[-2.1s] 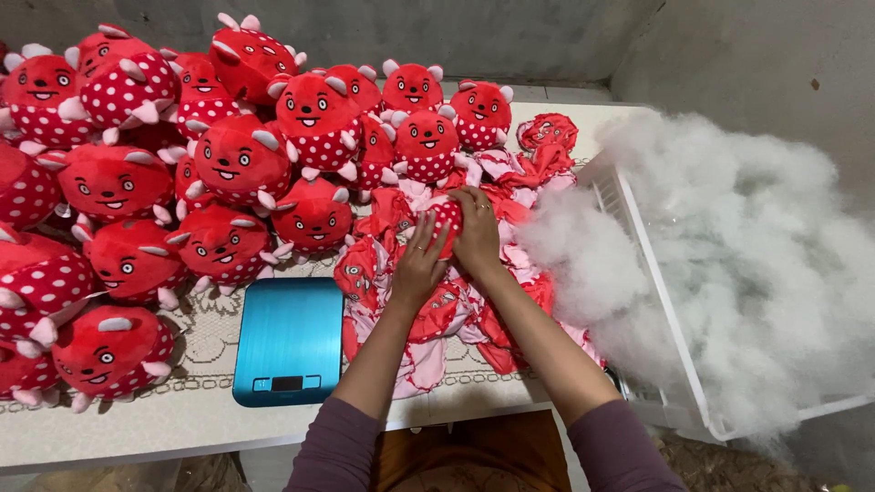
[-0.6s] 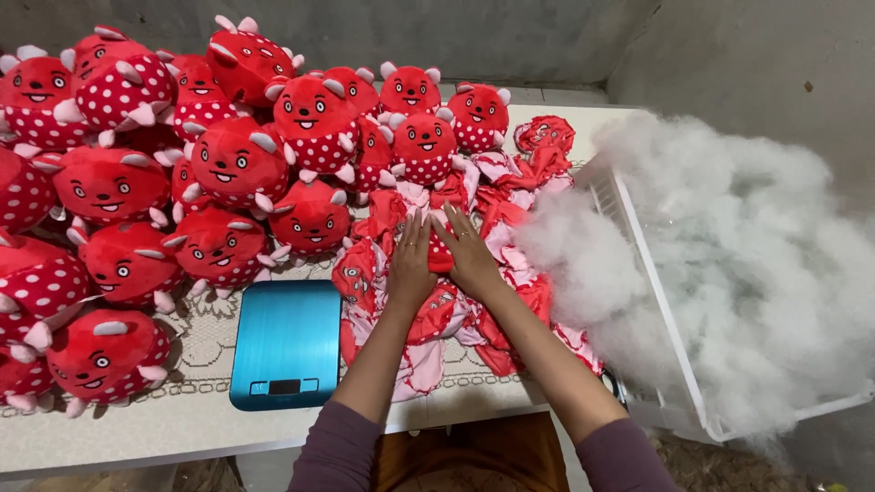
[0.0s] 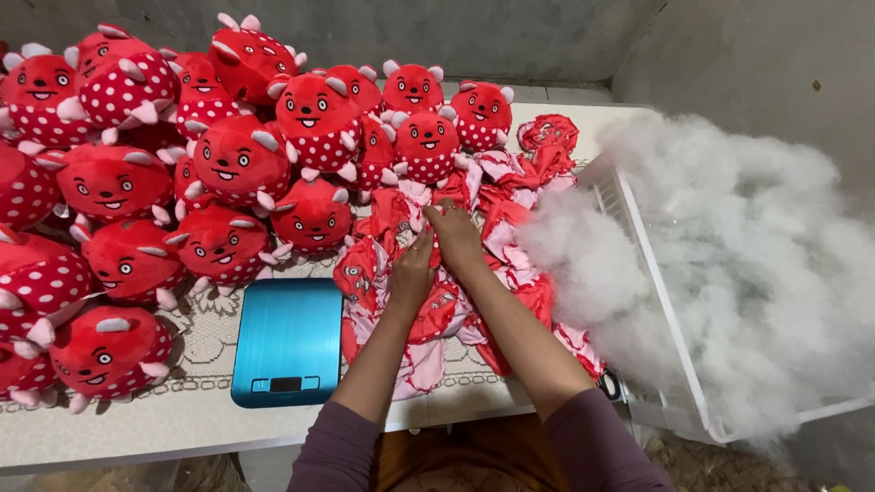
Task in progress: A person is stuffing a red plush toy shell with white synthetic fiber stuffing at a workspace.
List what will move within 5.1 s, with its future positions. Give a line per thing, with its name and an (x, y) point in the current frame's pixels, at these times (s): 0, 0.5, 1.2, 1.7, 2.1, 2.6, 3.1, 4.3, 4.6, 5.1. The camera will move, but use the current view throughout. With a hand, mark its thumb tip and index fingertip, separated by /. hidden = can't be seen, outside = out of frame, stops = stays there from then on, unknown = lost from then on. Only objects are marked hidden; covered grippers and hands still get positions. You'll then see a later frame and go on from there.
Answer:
red polka-dot plush toy shell: (433, 243) (434, 242) (436, 238) (439, 235) (437, 226) (439, 224) (443, 223) (450, 229) (447, 234) (438, 232)
left hand: (428, 256)/(433, 229) (420, 258)/(432, 222) (422, 251)/(435, 219) (443, 247)/(442, 218) (435, 248)/(428, 217) (439, 245)/(438, 218) (435, 243)/(425, 213) (446, 253)/(455, 234) (446, 257)/(458, 243) (437, 250)/(443, 238)
right hand: (436, 227)/(423, 214) (426, 256)/(426, 212) (453, 238)/(437, 190) (444, 257)/(441, 201) (438, 254)/(439, 219) (457, 240)/(447, 217) (454, 239)/(451, 228) (469, 234)/(466, 237) (447, 242)/(449, 226) (456, 252)/(441, 215)

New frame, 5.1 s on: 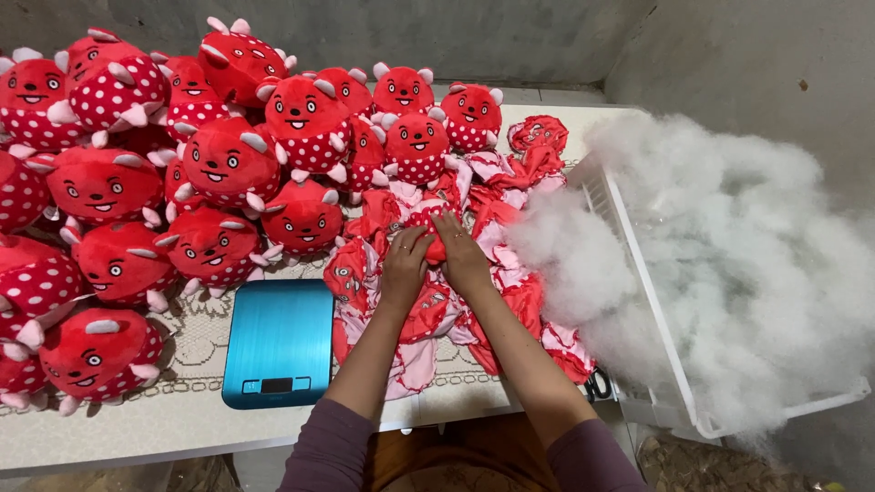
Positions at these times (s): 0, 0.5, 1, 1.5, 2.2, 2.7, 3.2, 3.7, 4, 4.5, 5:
left hand: (428, 249)/(433, 236) (439, 255)/(438, 244) (432, 250)/(425, 229) (431, 245)/(427, 219) (422, 243)/(424, 215) (418, 252)/(424, 227) (421, 246)/(422, 220) (422, 245)/(426, 217) (431, 253)/(431, 226) (418, 249)/(429, 233) (425, 246)/(430, 237)
right hand: (447, 251)/(432, 214) (443, 240)/(437, 232) (438, 252)/(448, 246) (438, 233)/(444, 217) (428, 250)/(422, 207) (424, 217)/(416, 208) (444, 248)/(431, 221) (445, 239)/(431, 223) (446, 243)/(432, 226) (445, 238)/(432, 228) (446, 237)/(431, 218)

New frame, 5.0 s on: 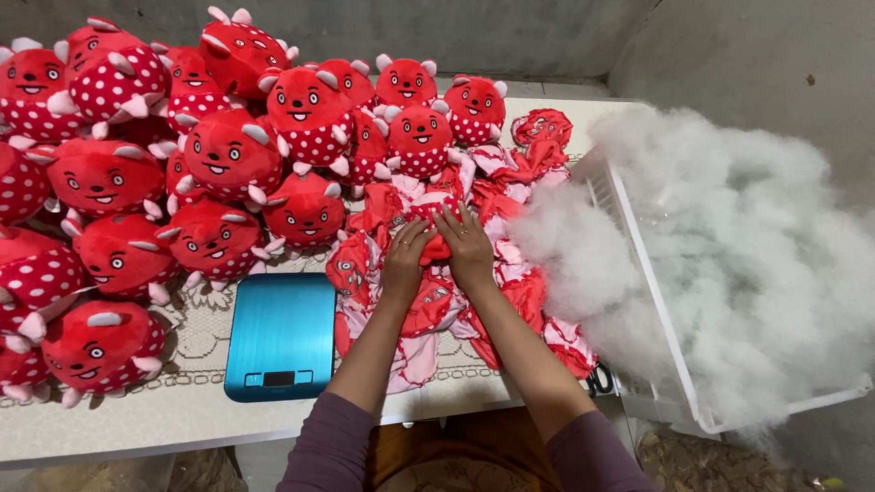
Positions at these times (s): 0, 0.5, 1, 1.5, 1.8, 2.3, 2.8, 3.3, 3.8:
left hand: (427, 241)/(432, 232) (417, 242)/(425, 234) (426, 243)/(429, 229) (459, 255)/(441, 222) (480, 231)/(471, 214) (512, 237)/(517, 228) (518, 234)/(525, 215) (517, 235)/(516, 231) (488, 230)/(487, 223)
right hand: (449, 232)/(434, 213) (443, 236)/(433, 224) (450, 236)/(436, 224) (459, 259)/(441, 235) (522, 247)/(536, 196) (522, 260)/(529, 212) (525, 236)/(525, 215) (525, 235)/(523, 225) (546, 233)/(545, 230)

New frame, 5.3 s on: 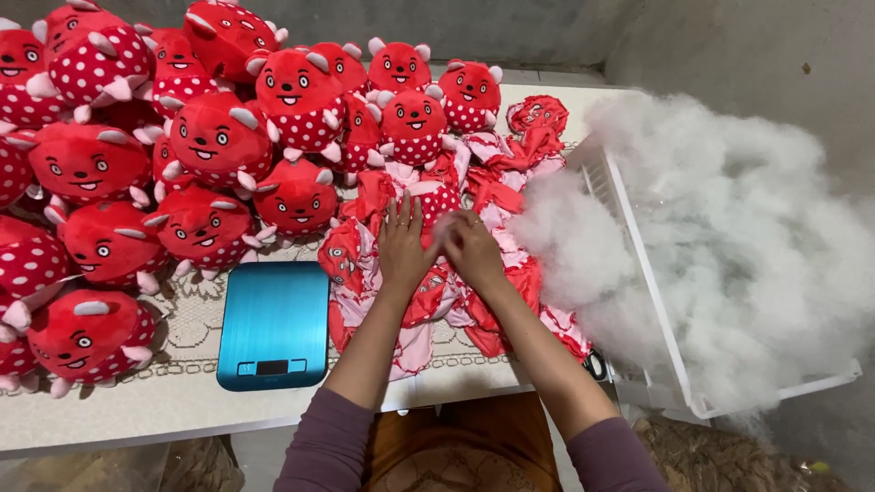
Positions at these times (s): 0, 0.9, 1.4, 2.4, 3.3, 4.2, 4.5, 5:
left hand: (439, 236)/(419, 200) (436, 247)/(426, 214) (436, 240)/(420, 233) (430, 232)/(424, 232) (428, 232)/(423, 232) (422, 245)/(423, 200) (423, 241)/(421, 201) (421, 236)/(425, 203)
right hand: (445, 237)/(445, 229) (441, 245)/(439, 226) (458, 226)/(453, 212) (437, 228)/(436, 210) (440, 233)/(435, 217) (436, 240)/(442, 207) (431, 221)/(433, 203) (433, 219)/(415, 181)

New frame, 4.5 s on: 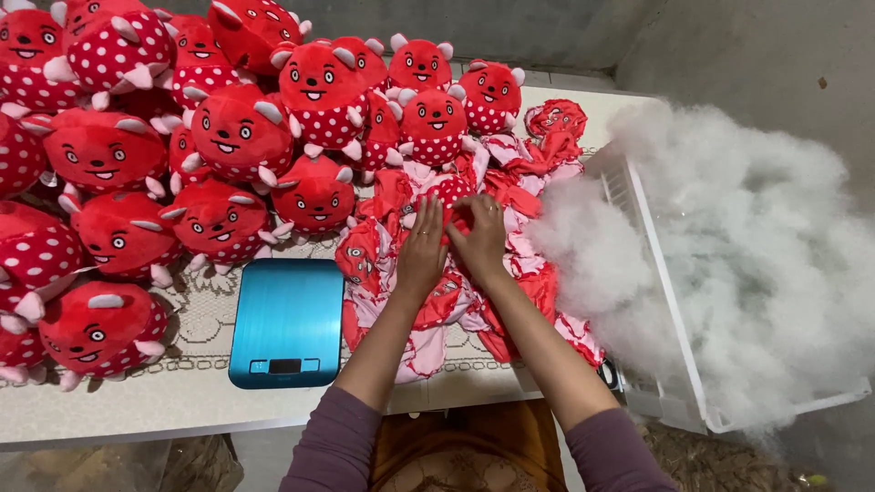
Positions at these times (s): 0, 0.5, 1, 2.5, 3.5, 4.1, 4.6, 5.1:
red polka-dot plush toy shell: (450, 208) (446, 219) (444, 219) stops
left hand: (441, 243)/(442, 203) (439, 238)/(446, 205) (444, 239)/(454, 216) (437, 235)/(442, 209) (427, 240)/(442, 208) (432, 240)/(438, 221) (427, 237)/(441, 210) (430, 235)/(441, 206)
right hand: (450, 223)/(454, 206) (452, 221)/(437, 182) (457, 219)/(432, 185) (441, 235)/(431, 190) (436, 248)/(449, 180) (447, 213)/(436, 197) (456, 242)/(437, 200) (458, 226)/(441, 179)

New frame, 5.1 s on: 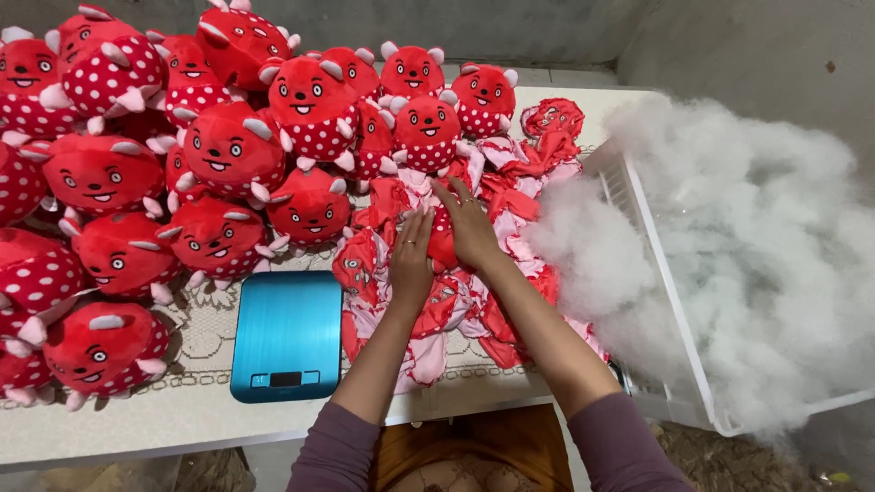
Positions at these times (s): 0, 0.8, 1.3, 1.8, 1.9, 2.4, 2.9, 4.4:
left hand: (426, 241)/(435, 212) (417, 241)/(431, 229) (444, 242)/(440, 240) (454, 249)/(452, 238) (452, 248)/(454, 240) (446, 248)/(439, 252) (434, 242)/(441, 233) (517, 252)/(524, 211)
right hand: (454, 231)/(434, 185) (453, 236)/(444, 221) (454, 239)/(446, 229) (458, 239)/(452, 226) (457, 238)/(451, 224) (455, 236)/(439, 216) (456, 229)/(445, 216) (528, 237)/(525, 226)

